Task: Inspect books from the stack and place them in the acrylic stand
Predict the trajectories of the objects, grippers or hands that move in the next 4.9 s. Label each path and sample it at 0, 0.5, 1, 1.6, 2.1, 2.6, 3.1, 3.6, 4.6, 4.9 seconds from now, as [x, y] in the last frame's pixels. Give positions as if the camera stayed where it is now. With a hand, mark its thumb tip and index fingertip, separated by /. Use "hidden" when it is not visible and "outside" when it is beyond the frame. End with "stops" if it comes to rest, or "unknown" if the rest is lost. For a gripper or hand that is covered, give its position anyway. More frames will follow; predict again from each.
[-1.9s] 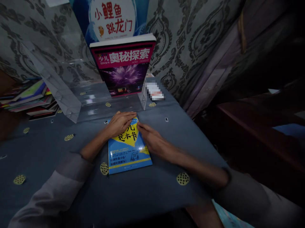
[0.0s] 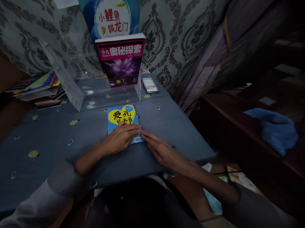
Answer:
blue book with yellow heart: [125, 125] [123, 125] [123, 125] [123, 125] [124, 126] [118, 130] [120, 129] [120, 126] [118, 124] [111, 126]
left hand: [134, 135]/[144, 131] [130, 150]/[142, 142] [106, 158]/[121, 146] [106, 157]/[119, 146] [113, 154]/[119, 144] [106, 132]/[104, 123] [134, 139]/[135, 129] [135, 133]/[135, 125] [117, 142]/[114, 129] [119, 154]/[115, 135]
right hand: [149, 145]/[137, 134] [152, 151]/[140, 139] [145, 150]/[134, 142] [110, 134]/[103, 128] [127, 111]/[124, 107] [140, 126]/[135, 123] [144, 122]/[137, 119] [146, 120]/[139, 119] [143, 123]/[138, 125] [132, 118]/[127, 116]

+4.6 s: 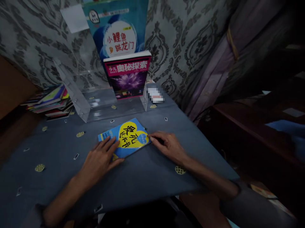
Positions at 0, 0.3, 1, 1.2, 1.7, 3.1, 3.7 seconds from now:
blue book with yellow heart: [124, 139] [117, 140] [118, 137] [117, 138] [118, 137] [118, 138] [118, 140]
left hand: [123, 157]/[120, 142] [126, 171]/[121, 149] [126, 158]/[129, 149] [125, 154]/[125, 147] [129, 157]/[129, 145] [119, 141]/[121, 130] [114, 136]/[111, 127]
right hand: [150, 138]/[145, 139] [138, 131]/[133, 128] [130, 136]/[125, 130] [130, 143]/[126, 135] [131, 140]/[125, 133] [120, 145]/[122, 122] [120, 135]/[124, 121]

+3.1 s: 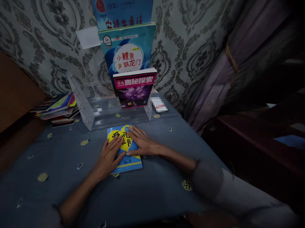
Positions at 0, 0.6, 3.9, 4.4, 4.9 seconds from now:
blue book with yellow heart: [123, 148] [122, 150] [130, 132] stops
left hand: [124, 152]/[125, 140] [118, 145]/[116, 136] unknown
right hand: [125, 156]/[126, 132] [124, 145]/[129, 130] [147, 132]/[145, 125] [147, 130]/[144, 129] [146, 143]/[148, 145]

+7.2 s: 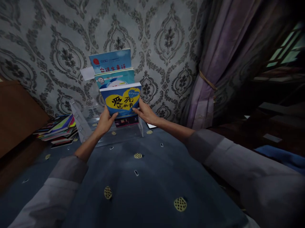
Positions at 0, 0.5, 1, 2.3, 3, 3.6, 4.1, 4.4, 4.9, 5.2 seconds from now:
blue book with yellow heart: [122, 103] [123, 105] [124, 111] stops
left hand: [116, 113]/[114, 105] [117, 115]/[113, 110] [115, 114]/[113, 113] [115, 114]/[113, 113] [115, 115]/[114, 113] [115, 115]/[114, 113] [115, 115]/[115, 114] [115, 116]/[115, 114] [107, 129]/[108, 122] [102, 150]/[106, 144]
right hand: [133, 108]/[131, 101] [134, 111]/[134, 106] [138, 113]/[135, 108] [139, 116]/[135, 112] [136, 109]/[134, 103] [136, 110]/[134, 105] [137, 115]/[134, 111] [137, 115]/[134, 111] [139, 129]/[137, 123] [126, 156]/[122, 155]

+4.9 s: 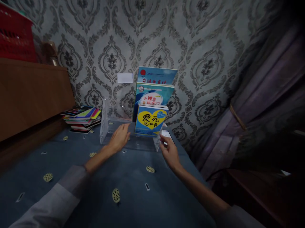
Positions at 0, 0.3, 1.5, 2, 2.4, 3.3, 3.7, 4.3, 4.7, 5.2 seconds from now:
black book with colorful pictures: [75, 111] [75, 111] [75, 111] [75, 111] [75, 111] [77, 110] [79, 110] [78, 115] [79, 153] [75, 157]
left hand: [129, 132]/[131, 126] [117, 150]/[121, 146] [141, 118]/[138, 106] [140, 118]/[140, 105] [141, 118]/[140, 105] [76, 116]/[75, 112] [76, 115]/[76, 116] [76, 124]/[77, 124] [87, 164]/[88, 165] [80, 141]/[82, 138]
right hand: [159, 143]/[157, 136] [140, 165]/[135, 163] [158, 118]/[162, 108] [158, 119]/[160, 107] [158, 118]/[159, 107] [144, 162]/[139, 160] [144, 164]/[139, 162] [144, 165]/[139, 163] stops

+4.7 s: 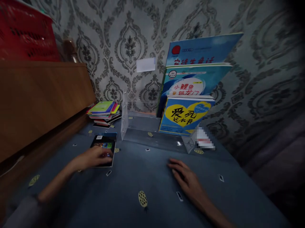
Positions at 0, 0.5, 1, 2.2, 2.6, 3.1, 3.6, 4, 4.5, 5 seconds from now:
black book with colorful pictures: [102, 149] [100, 151] [106, 174] [184, 193] [184, 189] [182, 186] [186, 191] [185, 189] stops
left hand: [110, 162]/[112, 162] [103, 136]/[104, 134] [110, 151]/[112, 144] [160, 158]/[162, 153] [157, 156]/[160, 152] [146, 157]/[154, 158] [157, 159]/[166, 160] [173, 160]/[182, 161] [173, 160]/[184, 159] [172, 160]/[185, 159]
right hand: [172, 170]/[166, 167] [172, 170]/[165, 167] [173, 172]/[165, 166] [185, 176]/[178, 170] [186, 175]/[178, 170] [186, 175]/[178, 169] [186, 174]/[177, 168] [186, 174]/[177, 168] [191, 179]/[182, 176] [191, 189]/[182, 184]

